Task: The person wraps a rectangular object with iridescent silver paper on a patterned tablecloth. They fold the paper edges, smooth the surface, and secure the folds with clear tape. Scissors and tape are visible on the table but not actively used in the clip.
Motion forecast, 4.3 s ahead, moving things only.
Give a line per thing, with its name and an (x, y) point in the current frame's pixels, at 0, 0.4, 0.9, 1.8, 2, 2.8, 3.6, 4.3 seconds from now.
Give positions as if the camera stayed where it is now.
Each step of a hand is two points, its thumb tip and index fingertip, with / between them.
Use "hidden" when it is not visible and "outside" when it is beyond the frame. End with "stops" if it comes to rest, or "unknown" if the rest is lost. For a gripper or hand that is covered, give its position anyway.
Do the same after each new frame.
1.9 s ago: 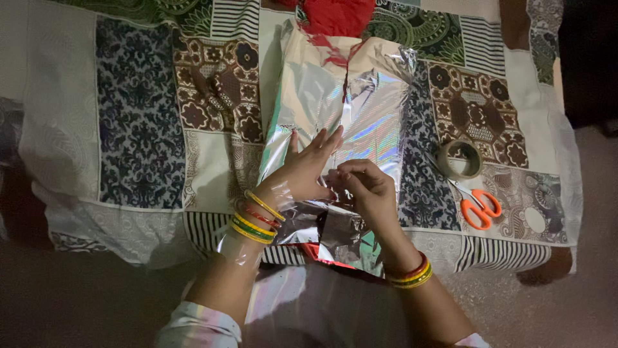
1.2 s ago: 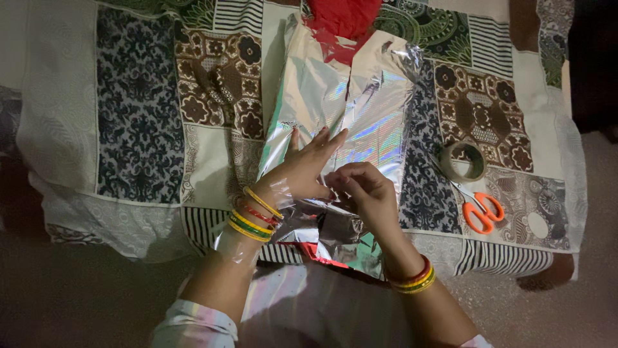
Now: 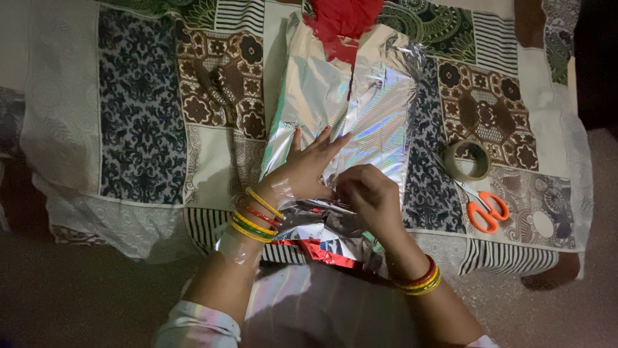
left hand: (331, 197)/(348, 132) (328, 195)/(348, 135) (323, 182)/(348, 138) (331, 187)/(350, 140) (328, 188)/(349, 141) (328, 184)/(350, 142) (331, 190)/(351, 141) (330, 179)/(347, 143)
right hand: (347, 188)/(341, 182) (347, 190)/(342, 184) (347, 188)/(342, 181) (346, 196)/(340, 184) (347, 193)/(340, 187) (346, 190)/(340, 180) (364, 195)/(355, 180) (369, 173)/(374, 161)

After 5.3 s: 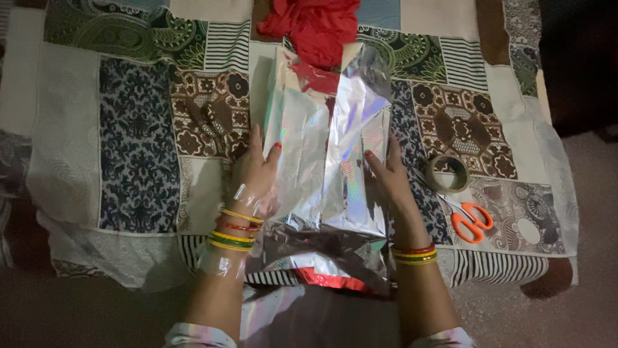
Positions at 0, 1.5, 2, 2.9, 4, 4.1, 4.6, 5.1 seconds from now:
package wrapped in iridescent silver paper: (326, 169) (323, 178) (326, 178) (324, 182) (328, 177) stops
left hand: (279, 144)/(253, 123) (308, 169)/(303, 137) (319, 174)/(321, 144) (319, 180)/(325, 147) (332, 184)/(330, 150) stops
right hand: (370, 154)/(386, 134) (336, 172)/(353, 141) (322, 180)/(335, 147) (324, 181)/(336, 143) (297, 213)/(296, 207) (298, 215)/(297, 208) (302, 198)/(295, 200) (297, 208)/(300, 204)

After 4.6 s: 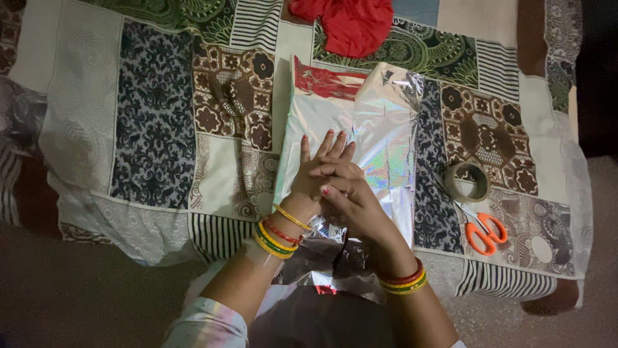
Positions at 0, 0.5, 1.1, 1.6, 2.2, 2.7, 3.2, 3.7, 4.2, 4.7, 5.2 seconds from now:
left hand: (352, 177)/(353, 143) (352, 176)/(354, 144) (355, 185)/(350, 145) (355, 177)/(355, 143) (358, 180)/(354, 157) (359, 180)/(356, 147) (346, 155)/(347, 114) (349, 146)/(349, 112) (349, 145)/(348, 109) (362, 110)/(355, 111) (357, 105)/(352, 105)
right hand: (322, 191)/(315, 192) (316, 200)/(319, 196) (328, 222)/(327, 219) (385, 149)/(385, 137) (380, 119)/(367, 115) (374, 118)/(365, 126) (377, 109)/(359, 117) (385, 107)/(365, 118) (390, 107)/(369, 114) (391, 116)/(388, 104) (366, 138)/(366, 116)

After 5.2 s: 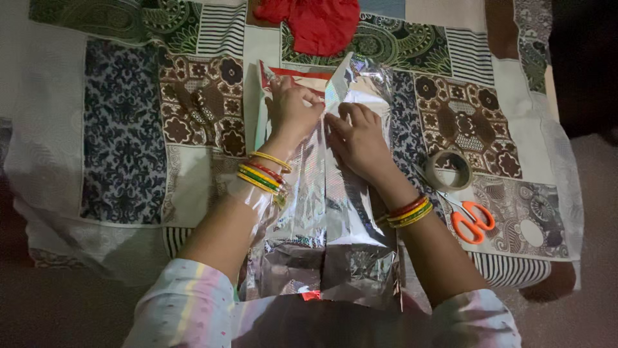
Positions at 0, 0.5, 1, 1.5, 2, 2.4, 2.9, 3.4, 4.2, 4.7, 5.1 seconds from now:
package wrapped in iridescent silver paper: (323, 174) (324, 174) (324, 175) (326, 175) (323, 175) (327, 179) (320, 188) (321, 177) (320, 145) (326, 123) (324, 120)
left hand: (322, 106)/(317, 107) (325, 100)/(323, 98) (320, 100)/(320, 98) (324, 91)/(323, 110) (319, 91)/(320, 106) (273, 104)/(290, 114) (264, 152)/(242, 132) (261, 148)/(257, 157) (246, 127)/(242, 118) (268, 138)/(264, 147) (245, 139)/(248, 149)
right hand: (331, 138)/(328, 116) (327, 142)/(328, 118) (333, 140)/(330, 101) (331, 132)/(337, 118) (328, 129)/(336, 109) (337, 126)/(341, 107) (395, 158)/(401, 148) (393, 150)/(383, 159) (415, 137)/(413, 133) (397, 135)/(395, 132) (404, 142)/(398, 142)

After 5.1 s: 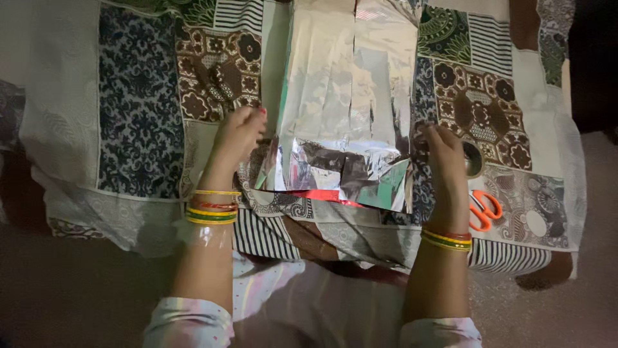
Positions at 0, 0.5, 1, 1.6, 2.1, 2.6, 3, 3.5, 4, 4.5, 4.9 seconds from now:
left hand: (262, 112)/(264, 123) (256, 132)/(259, 135) (261, 149)/(269, 157) (277, 160)/(284, 159) (327, 170)/(335, 166) (333, 167)/(342, 163) (326, 155)/(337, 159) (258, 134)/(264, 140) (272, 159)/(270, 165) (284, 171)/(280, 177) (278, 163)/(262, 179)
right hand: (426, 126)/(419, 125) (425, 157)/(414, 159) (428, 152)/(417, 165) (421, 155)/(409, 172) (385, 168)/(370, 168) (364, 168)/(354, 168) (352, 166)/(342, 161) (357, 163)/(343, 166) (334, 160)/(320, 158) (325, 164)/(307, 159) (325, 165)/(307, 161)

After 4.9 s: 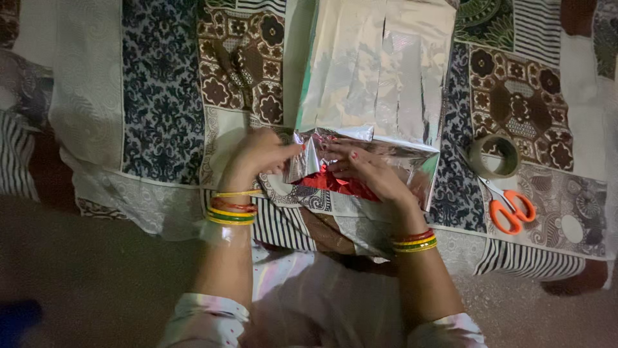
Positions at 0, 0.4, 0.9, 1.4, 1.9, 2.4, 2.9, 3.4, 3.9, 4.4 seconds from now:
left hand: (301, 149)/(283, 164) (301, 157)/(292, 164) (303, 154)/(291, 162) (303, 156)/(292, 163) (309, 161)/(299, 168) (302, 153)/(282, 144) (284, 141)/(278, 141) (292, 149)/(290, 149) (297, 143)/(282, 137) (344, 170)/(346, 169)
right hand: (350, 154)/(331, 149) (351, 151)/(330, 147) (351, 151)/(329, 149) (352, 149)/(331, 148) (353, 151)/(332, 151) (410, 173)/(415, 155) (446, 161)/(447, 158) (441, 159)/(433, 161) (356, 177)/(351, 158) (380, 156)/(380, 148)

